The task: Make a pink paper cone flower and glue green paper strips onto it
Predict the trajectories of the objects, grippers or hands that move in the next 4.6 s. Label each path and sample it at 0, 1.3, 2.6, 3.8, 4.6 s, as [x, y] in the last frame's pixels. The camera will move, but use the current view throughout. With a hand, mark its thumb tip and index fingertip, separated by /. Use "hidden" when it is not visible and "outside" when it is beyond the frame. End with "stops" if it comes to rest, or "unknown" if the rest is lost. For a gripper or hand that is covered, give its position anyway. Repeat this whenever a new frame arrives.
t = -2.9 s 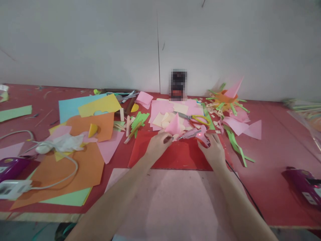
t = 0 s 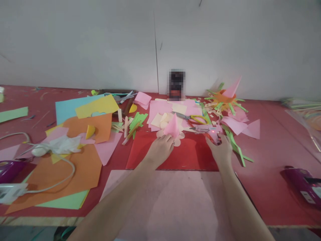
left hand: [172, 143]/[173, 145] [180, 147]/[179, 140] [170, 145]/[175, 141] [175, 113]/[176, 113] [169, 111]/[173, 110]

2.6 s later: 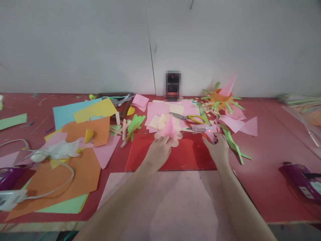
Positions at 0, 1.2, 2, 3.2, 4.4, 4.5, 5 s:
left hand: [168, 146]/[173, 142] [172, 114]/[173, 114] [165, 112]/[169, 111] [167, 143]/[161, 144] [168, 143]/[162, 143] [169, 143]/[162, 142] [169, 138]/[160, 132]

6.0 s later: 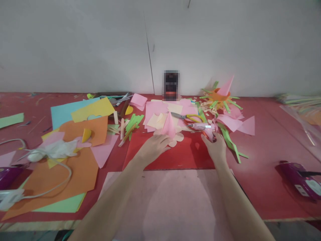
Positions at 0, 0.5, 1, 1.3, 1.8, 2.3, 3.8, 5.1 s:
small pink glue gun: [205, 128] [206, 128] [205, 128] [205, 127] [194, 132] [190, 134] [193, 132] [207, 129]
left hand: [169, 146]/[171, 142] [168, 145]/[167, 141] [171, 145]/[170, 142] [167, 142]/[169, 140] [166, 139]/[167, 140] [167, 139]/[167, 141] [166, 140]/[167, 140] [169, 143]/[170, 143]
right hand: [202, 135]/[209, 133] [202, 135]/[209, 132] [203, 135]/[209, 133] [203, 135]/[209, 133] [196, 140]/[200, 134] [193, 141]/[195, 135] [196, 140]/[198, 135] [205, 138]/[212, 133]

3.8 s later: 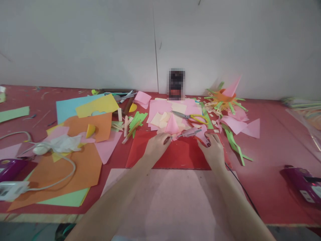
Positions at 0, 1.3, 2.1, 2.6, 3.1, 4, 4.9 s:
small pink glue gun: [197, 132] [211, 130] stops
left hand: [170, 139]/[170, 139] [172, 142]/[174, 142] [173, 146]/[176, 144] [166, 123]/[166, 119] [175, 117]/[174, 114] [168, 144]/[174, 141] [170, 145]/[175, 141]
right hand: [200, 141]/[202, 135] [209, 138]/[216, 134] stops

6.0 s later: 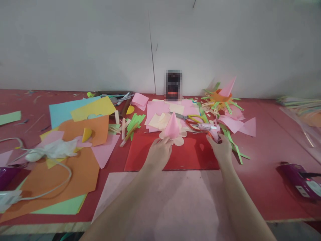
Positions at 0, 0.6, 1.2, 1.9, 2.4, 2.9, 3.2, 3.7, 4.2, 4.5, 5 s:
left hand: [169, 145]/[173, 144] [171, 148]/[174, 147] [172, 149]/[176, 143] [172, 148]/[176, 145] [172, 121]/[170, 112] [174, 108]/[175, 111] [172, 102]/[176, 104] [175, 112]/[177, 109] [177, 143]/[174, 136] [174, 143]/[174, 138] [173, 138]/[176, 138]

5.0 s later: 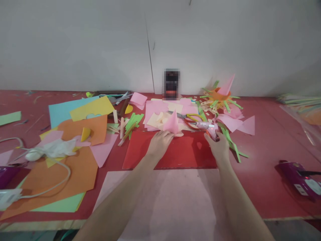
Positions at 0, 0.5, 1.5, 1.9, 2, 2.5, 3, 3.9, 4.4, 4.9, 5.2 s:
small pink glue gun: [208, 127] [206, 129] [195, 130] [195, 130] [195, 130] [196, 130] [197, 130] [198, 129] [201, 129] [210, 128] [208, 127]
left hand: [171, 138]/[174, 138] [169, 136]/[172, 136] [168, 136]/[170, 135] [168, 136]/[170, 135] [168, 136]/[170, 135] [168, 136]/[170, 135] [168, 136]/[170, 135] [168, 136]/[171, 135] [169, 136]/[171, 135] [173, 140]/[175, 139] [176, 144]/[176, 138]
right hand: [206, 134]/[211, 133] [205, 138]/[210, 134] [197, 139]/[200, 133] [198, 139]/[200, 134] [198, 139]/[200, 134] [199, 138]/[201, 133] [200, 138]/[203, 132] [201, 137]/[204, 131] [201, 136]/[207, 131] [207, 135]/[215, 131] [205, 135]/[214, 132]

